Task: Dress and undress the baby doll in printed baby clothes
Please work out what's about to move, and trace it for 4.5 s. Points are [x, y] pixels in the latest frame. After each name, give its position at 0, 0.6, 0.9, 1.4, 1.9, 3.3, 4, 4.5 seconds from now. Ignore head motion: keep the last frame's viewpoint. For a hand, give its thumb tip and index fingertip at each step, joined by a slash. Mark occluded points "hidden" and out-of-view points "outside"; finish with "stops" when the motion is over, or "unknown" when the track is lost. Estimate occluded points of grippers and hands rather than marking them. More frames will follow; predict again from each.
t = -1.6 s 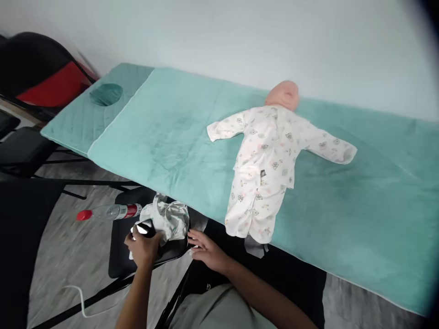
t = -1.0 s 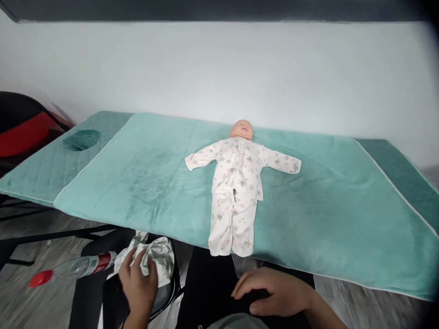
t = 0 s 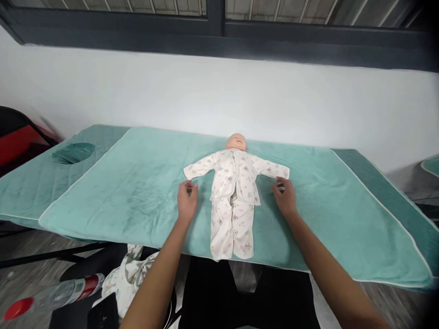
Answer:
floral baby pants: [232, 228] [232, 228] [232, 228] [234, 227] [236, 230] [234, 234] [236, 230] [238, 221]
right hand: [272, 184]/[275, 179] [295, 169]/[296, 171] [280, 176]/[282, 176] [255, 223]/[255, 216] [260, 262]/[258, 265] [277, 172]/[276, 171] [255, 184]/[257, 175] [257, 181]/[260, 169]

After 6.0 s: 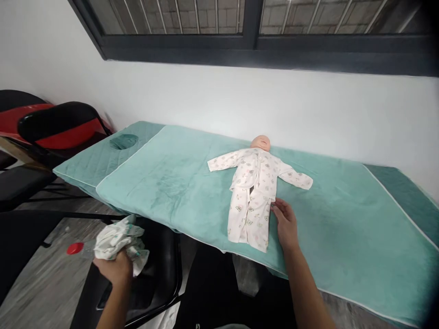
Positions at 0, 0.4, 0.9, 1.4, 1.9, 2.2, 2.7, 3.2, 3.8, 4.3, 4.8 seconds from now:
white baby garment with teal print: [121, 242] [153, 245] [146, 247] [150, 241] [180, 264] [175, 277] [222, 261] [283, 247] [346, 226] [354, 234] [354, 234]
black smartphone: [105, 298] [105, 298] [111, 256] [116, 257] [136, 257] [145, 253] [152, 251] [157, 254] hidden hidden hidden
left hand: [128, 247]/[112, 248] [152, 263]/[147, 250] [141, 275]/[120, 274] [138, 279]/[120, 273] [144, 276]/[141, 257] [155, 266]/[154, 249] [156, 260]/[156, 241] [210, 239]/[213, 229] [234, 212]/[235, 199] [248, 151]/[251, 148] [251, 153]/[259, 150]
right hand: [274, 207]/[275, 200] [278, 215]/[285, 206] [144, 282]/[138, 247] [159, 241]/[159, 231] [188, 271]/[192, 251] [186, 285]/[186, 265] [225, 272]/[233, 253] [306, 245]/[307, 229] [346, 238]/[362, 227] [277, 172]/[276, 170] [262, 150]/[263, 157]

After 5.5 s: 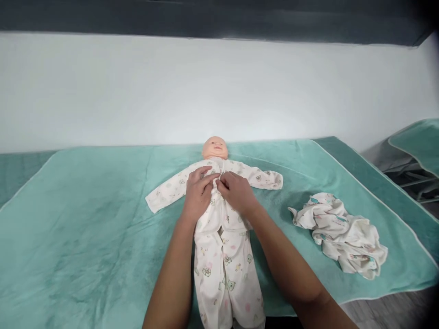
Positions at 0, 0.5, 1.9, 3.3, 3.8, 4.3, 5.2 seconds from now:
baby doll: [219, 206] [219, 206] [219, 206] [219, 206] [215, 200] [218, 195] [228, 196]
floral baby shirt: [218, 196] [218, 194] [221, 196] [214, 191] [185, 203] [181, 207] [190, 208]
left hand: [209, 182]/[220, 175] [209, 184]/[222, 177] [221, 194]/[223, 196] [189, 177]/[191, 167] [176, 182]/[179, 175] [175, 183]/[179, 184] [176, 195]/[178, 188]
right hand: [219, 181]/[225, 187] [223, 175]/[224, 183] [229, 190]/[229, 193] [239, 178]/[237, 165] [191, 181]/[188, 176] [182, 187]/[183, 185] [190, 176]/[190, 170]

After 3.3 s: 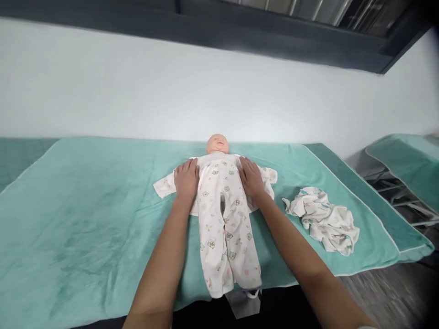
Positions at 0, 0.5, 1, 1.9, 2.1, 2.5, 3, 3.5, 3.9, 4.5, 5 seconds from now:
floral baby shirt: [219, 179] [189, 190] [184, 193] [195, 194] [192, 194] [193, 192] [257, 181] [262, 180] [262, 182] [260, 185] [262, 191]
left hand: [196, 167]/[197, 159] [183, 171]/[186, 166] [181, 172]/[184, 174] [182, 183]/[183, 178] [183, 176]/[179, 177] [177, 177]/[177, 174] [238, 163]/[235, 155] [234, 175]/[236, 161] [246, 170]/[247, 167] [245, 169]/[245, 163] [199, 178]/[194, 169]
right hand: [241, 170]/[239, 159] [198, 170]/[195, 166] [189, 177]/[188, 175] [197, 166]/[197, 162] [194, 166]/[192, 161] [194, 166]/[191, 162] [263, 175]/[264, 171] [273, 170]/[273, 172] [275, 171]/[277, 173] [274, 170]/[275, 172] [245, 187]/[243, 175]

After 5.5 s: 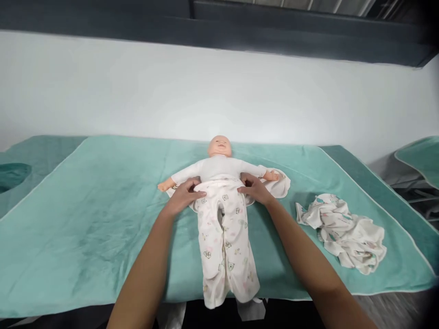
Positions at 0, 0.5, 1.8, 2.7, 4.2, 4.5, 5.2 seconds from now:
floral baby pants: [224, 238] [228, 245] [230, 249] [239, 276] outside outside [184, 251]
left hand: [206, 193]/[200, 189] [206, 219]/[206, 196] [220, 256]/[214, 229] [229, 310]/[238, 271] unknown
right hand: [237, 190]/[247, 187] [245, 196]/[247, 192] [248, 249]/[250, 228] [260, 301]/[258, 283] outside outside [235, 158]/[240, 155]

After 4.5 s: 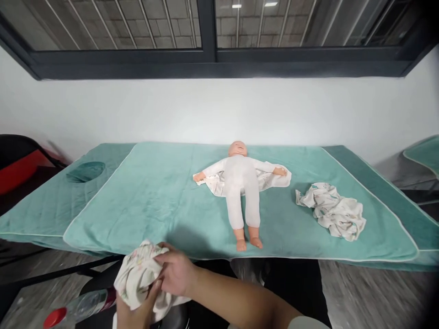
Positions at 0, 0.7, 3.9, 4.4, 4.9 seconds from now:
baby doll: [240, 176] [240, 175] [196, 167] stops
floral baby pants: [144, 277] [209, 224] stops
left hand: [160, 276]/[139, 260] [231, 204]/[226, 201] unknown
right hand: [158, 260]/[158, 252] [246, 155]/[250, 153] unknown

